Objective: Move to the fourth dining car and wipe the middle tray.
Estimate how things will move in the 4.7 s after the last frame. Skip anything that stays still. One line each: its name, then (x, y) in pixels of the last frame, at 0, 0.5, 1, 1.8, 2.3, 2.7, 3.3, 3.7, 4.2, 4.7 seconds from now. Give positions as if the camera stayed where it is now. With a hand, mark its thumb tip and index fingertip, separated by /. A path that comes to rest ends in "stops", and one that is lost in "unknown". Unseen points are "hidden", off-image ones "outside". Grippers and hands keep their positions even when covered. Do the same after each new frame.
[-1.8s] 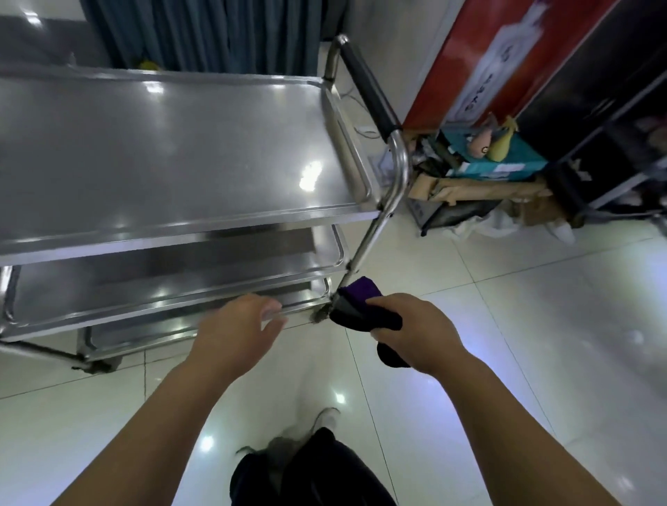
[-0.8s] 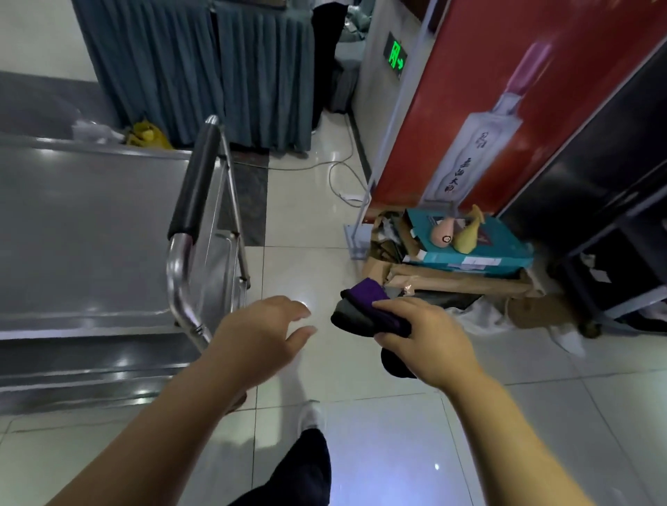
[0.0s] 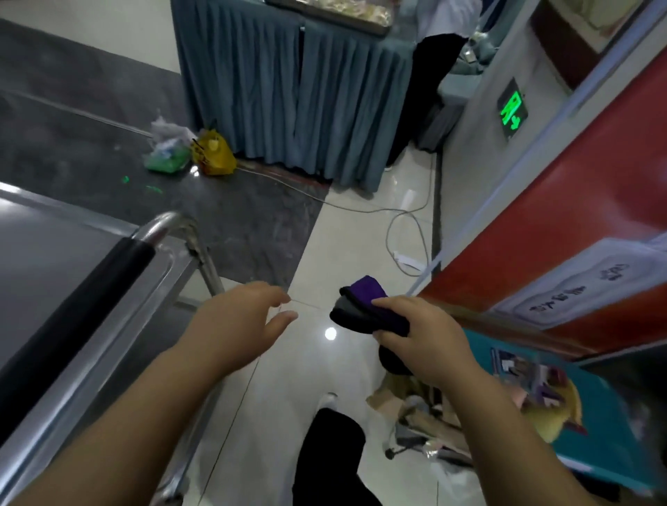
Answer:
purple and dark grey cloth: (366, 311) (326, 170) (253, 91) (124, 109) (136, 202) (144, 256) (165, 309) (136, 380) (142, 384) (102, 362)
left hand: (296, 313)/(291, 297) (291, 178)/(284, 180) (223, 90)/(216, 98) (142, 149)/(139, 165) (179, 217)/(183, 228) (194, 252)/(194, 264) (192, 300)/(194, 304) (187, 293)/(194, 304) (196, 302)/(194, 309) (189, 295)/(195, 301)
right hand: (376, 333)/(371, 300) (337, 178)/(324, 163) (264, 94)/(247, 86) (132, 102)/(111, 111) (138, 191)/(129, 209) (144, 247)/(139, 264) (166, 298)/(160, 315) (144, 371)/(123, 395) (148, 375)/(134, 398) (105, 353)/(83, 373)

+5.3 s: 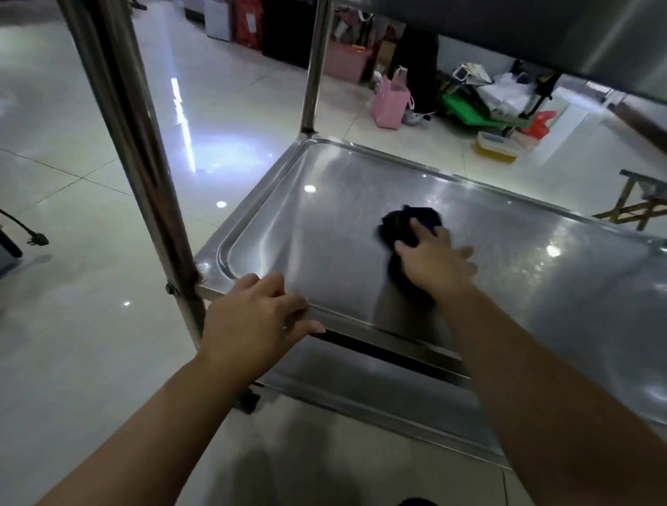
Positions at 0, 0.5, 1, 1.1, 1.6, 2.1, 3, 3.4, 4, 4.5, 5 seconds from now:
purple and dark grey cloth: (404, 236) (413, 266) (447, 268) (405, 282) (425, 284) (427, 288) (588, 320) (601, 306) (576, 282) (630, 318) (663, 334)
left hand: (326, 322)/(305, 309) (323, 327)/(298, 310) (362, 337)/(328, 317) (387, 346)/(360, 323) (406, 356)/(361, 340) (406, 346)/(396, 332) (520, 396)/(491, 365) (564, 410)/(513, 384) (574, 415)/(510, 385) (571, 415)/(514, 389) (587, 415)/(527, 390)
right hand: (400, 240)/(414, 216) (412, 276)/(417, 249) (446, 275)/(454, 251) (409, 299)/(407, 264) (432, 300)/(430, 267) (432, 309)/(435, 273) (592, 331)/(606, 306) (610, 316)/(616, 291) (584, 291)/(587, 269) (642, 330)/(647, 305) outside

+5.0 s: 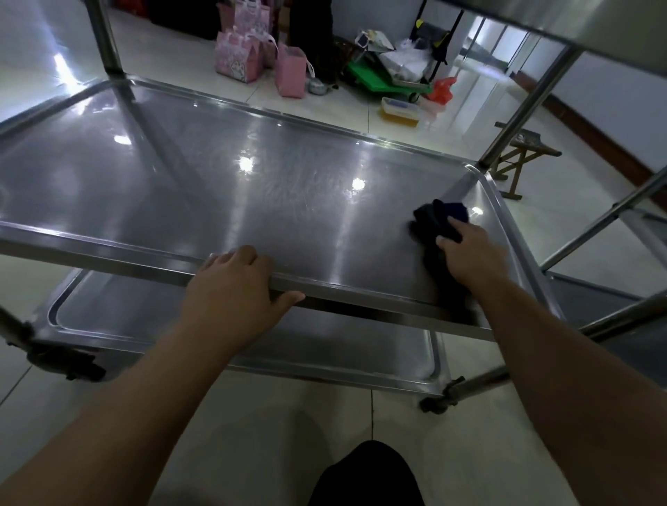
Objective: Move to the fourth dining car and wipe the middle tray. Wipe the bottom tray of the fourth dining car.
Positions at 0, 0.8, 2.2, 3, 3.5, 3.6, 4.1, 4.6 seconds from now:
purple and dark grey cloth: (436, 230) (386, 250) (458, 284) (424, 253) (346, 308) (284, 323) (112, 374) (77, 335)
left hand: (305, 290)/(268, 280) (382, 314)/(341, 299) (408, 312)/(383, 306) (340, 315)/(337, 295) (198, 367)/(207, 335) (165, 379)/(174, 351) (1, 387)/(20, 367) outside
right hand: (440, 237)/(451, 216) (401, 269)/(392, 235) (467, 300)/(471, 268) (429, 265)/(433, 238) (349, 331)/(354, 291) (291, 351)/(294, 308) (116, 385)/(116, 353) (79, 347)/(81, 320)

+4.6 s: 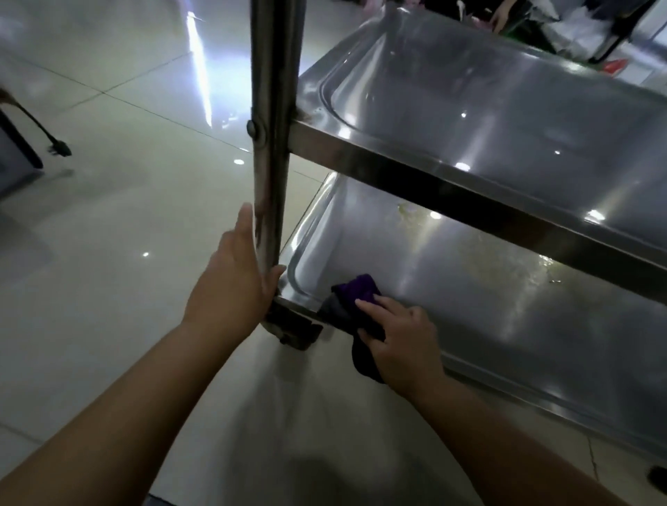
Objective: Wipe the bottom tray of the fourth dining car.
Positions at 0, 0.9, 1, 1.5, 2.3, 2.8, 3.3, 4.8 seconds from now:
purple and dark grey cloth: (355, 310) (304, 253) (297, 269) (301, 249) (423, 267) (446, 260) (433, 257) (515, 288)
left hand: (285, 267)/(248, 200) (282, 251)/(253, 200) (283, 252)/(255, 201) (284, 251)/(256, 200) (339, 352)/(337, 310) (378, 323)/(360, 314) (382, 327)/(357, 319) (440, 354)/(412, 342)
right hand: (360, 325)/(357, 293) (300, 275)/(299, 241) (300, 289)/(288, 256) (303, 267)/(293, 236) (423, 277)/(432, 255) (446, 269)/(455, 250) (433, 267)/(441, 246) (511, 297)/(525, 281)

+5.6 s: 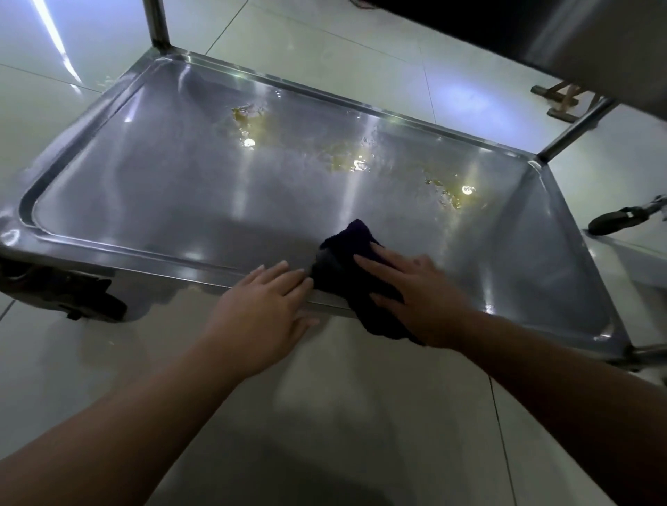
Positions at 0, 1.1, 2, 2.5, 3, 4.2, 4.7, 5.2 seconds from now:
purple and dark grey cloth: (352, 268) (436, 208) (474, 254) (499, 238) (542, 243) (551, 297) (555, 309) (368, 285)
left hand: (314, 318)/(305, 281) (369, 299)/(352, 285) (433, 312)/(414, 291) (461, 320)/(441, 291) (500, 323)/(465, 298) (488, 326)/(474, 296) (440, 316)/(429, 300) (290, 294)/(295, 280)
right hand: (372, 290)/(357, 250) (443, 218)/(448, 192) (489, 268)/(484, 235) (512, 251)/(512, 222) (551, 255)/(557, 231) (568, 319)/(572, 288) (569, 326)/(575, 301) (387, 306)/(372, 270)

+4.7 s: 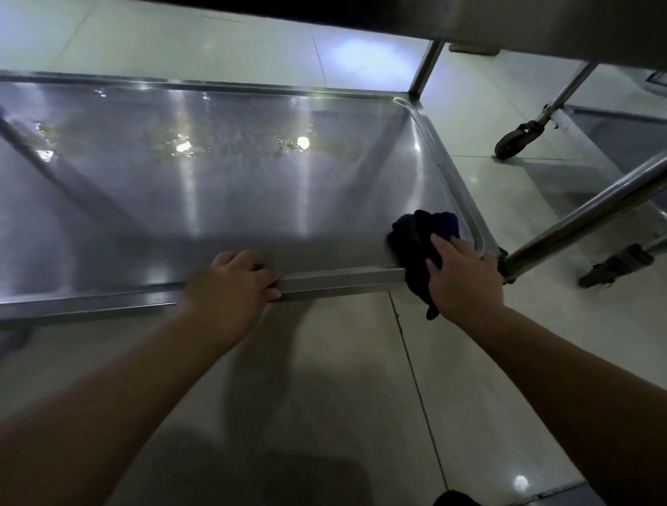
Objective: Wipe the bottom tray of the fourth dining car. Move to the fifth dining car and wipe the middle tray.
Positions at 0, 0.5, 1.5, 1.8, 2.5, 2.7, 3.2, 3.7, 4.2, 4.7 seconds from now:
purple and dark grey cloth: (419, 245) (200, 273) (93, 292) outside hidden hidden hidden hidden hidden hidden
left hand: (282, 284)/(282, 270) (99, 306)/(116, 289) outside outside unknown
right hand: (431, 258)/(437, 231) (223, 289)/(203, 256) (113, 299)/(112, 287) outside unknown

